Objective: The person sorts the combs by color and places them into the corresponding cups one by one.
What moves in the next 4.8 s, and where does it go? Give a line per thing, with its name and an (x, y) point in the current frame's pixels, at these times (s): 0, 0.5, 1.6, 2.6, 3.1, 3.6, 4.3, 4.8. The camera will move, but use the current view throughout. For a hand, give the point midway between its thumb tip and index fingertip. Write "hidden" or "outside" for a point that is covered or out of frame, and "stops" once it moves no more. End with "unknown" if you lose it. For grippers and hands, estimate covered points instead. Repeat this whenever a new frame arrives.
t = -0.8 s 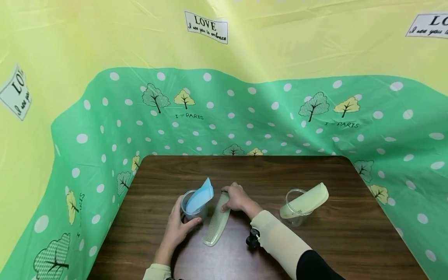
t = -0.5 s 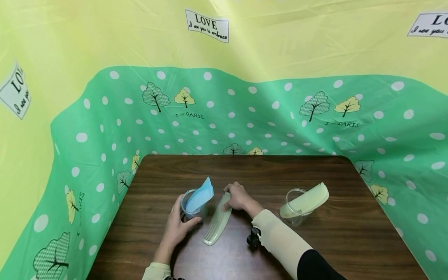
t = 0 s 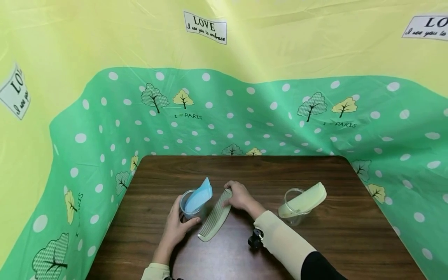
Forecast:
pale green comb: (216, 216) (218, 214) (224, 208) (242, 192) (248, 187) (267, 182) (295, 182) (314, 184)
right hand: (230, 196) (232, 192) (236, 188) (258, 175) (270, 171) (292, 167) (326, 169) (348, 170)

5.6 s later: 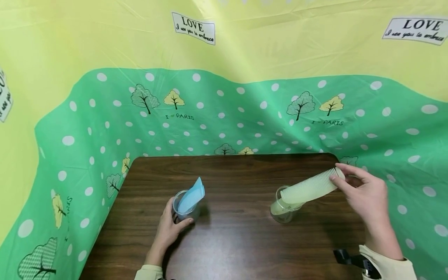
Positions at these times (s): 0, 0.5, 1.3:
right hand: (344, 171) (332, 174) unknown

